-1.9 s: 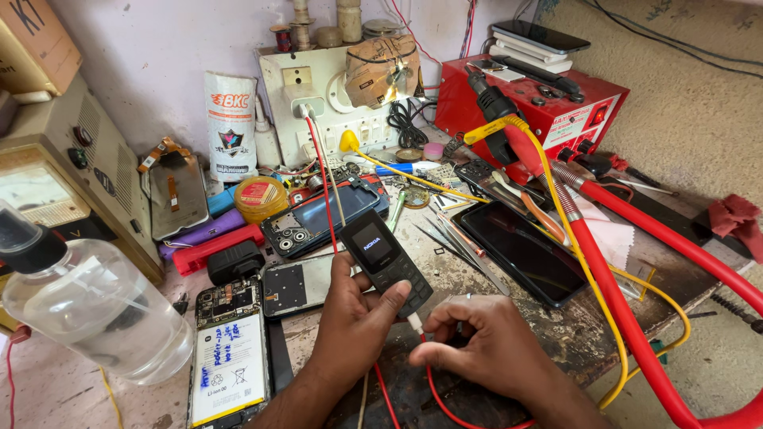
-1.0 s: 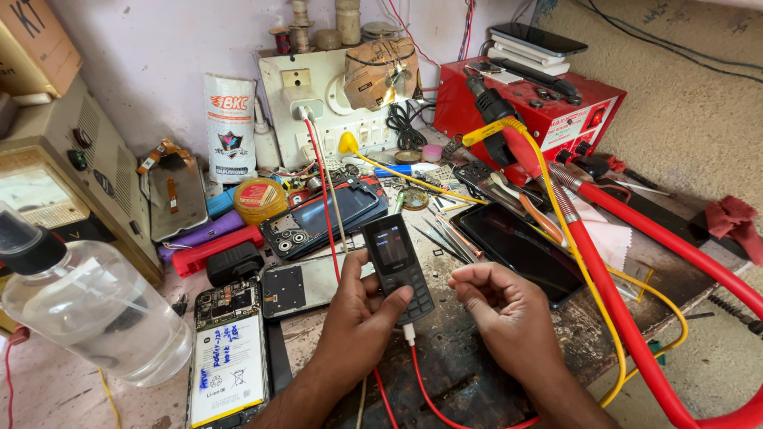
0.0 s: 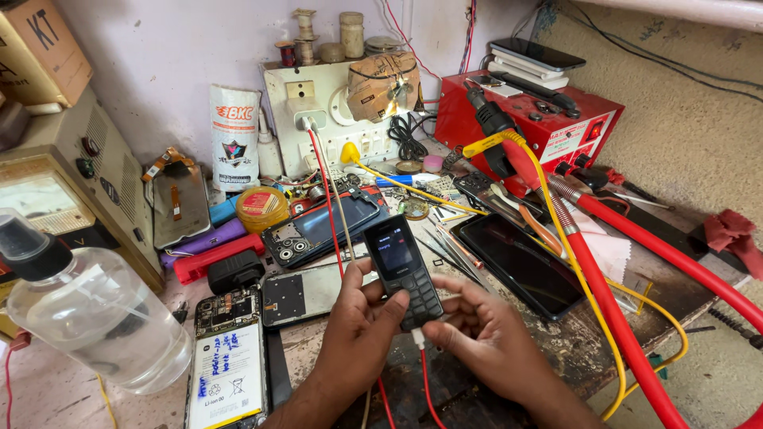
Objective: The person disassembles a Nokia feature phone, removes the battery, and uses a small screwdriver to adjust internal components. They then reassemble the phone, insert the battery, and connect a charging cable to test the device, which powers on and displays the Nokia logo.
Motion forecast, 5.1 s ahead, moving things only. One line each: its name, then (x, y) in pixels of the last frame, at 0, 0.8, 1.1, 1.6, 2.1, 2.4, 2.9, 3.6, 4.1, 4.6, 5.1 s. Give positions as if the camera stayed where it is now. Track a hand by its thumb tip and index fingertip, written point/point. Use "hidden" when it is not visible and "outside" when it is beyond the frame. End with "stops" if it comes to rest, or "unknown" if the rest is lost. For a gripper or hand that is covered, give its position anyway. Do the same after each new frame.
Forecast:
black Nokia feature phone: (404, 272) (409, 274) (410, 272) (411, 277) (409, 278) (410, 277) (395, 264) (389, 264) (381, 265) (382, 267) (413, 287)
red charging cable with white plug: (422, 354) (424, 348) (425, 346) (422, 350) (421, 353) (422, 351) (420, 331) (450, 334) (456, 330) (450, 330) (385, 396)
left hand: (404, 295)/(393, 263) (412, 304)/(362, 230) (414, 304)/(364, 231) (395, 293)/(363, 235) (396, 292)/(404, 268) (395, 290)/(403, 265) (381, 279)/(389, 254) (379, 280)/(372, 248) (368, 274)/(368, 250) (366, 275)/(370, 246) (398, 292)/(400, 265)
right hand: (430, 333)/(430, 281) (422, 359)/(443, 255) (423, 357)/(447, 253) (422, 364)/(432, 266) (419, 371)/(432, 269) (419, 365)/(430, 266) (416, 341)/(434, 304) (424, 323)/(437, 315) (423, 320)/(435, 310) (425, 326)/(428, 311) (453, 306)/(438, 293)

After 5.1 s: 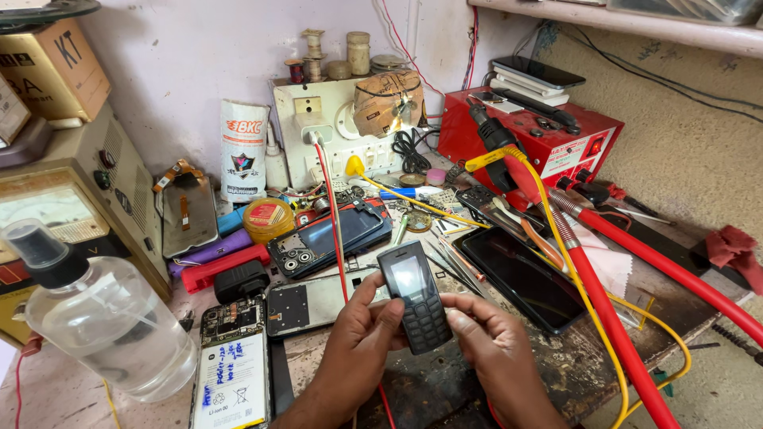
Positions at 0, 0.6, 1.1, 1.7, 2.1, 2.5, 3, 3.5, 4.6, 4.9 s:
black Nokia feature phone: (415, 297) (426, 305) (417, 298) (377, 276) (380, 278) (378, 276) (396, 279) stops
red charging cable with white plug: (385, 403) (385, 403) (385, 403) (424, 326) (423, 324) (426, 317) (426, 337) (420, 342) stops
left hand: (401, 302)/(403, 275) (412, 313)/(417, 283) (402, 301)/(409, 280) (355, 274)/(325, 252) (361, 274)/(337, 243) (367, 282)/(332, 243) (385, 293)/(354, 239) (370, 290)/(337, 235) stops
right hand: (454, 316)/(440, 303) (446, 320)/(437, 312) (458, 313)/(441, 303) (429, 335)/(425, 322) (432, 334)/(425, 322) (433, 329)/(430, 314) (431, 342)/(431, 337) (417, 360)/(422, 339) stops

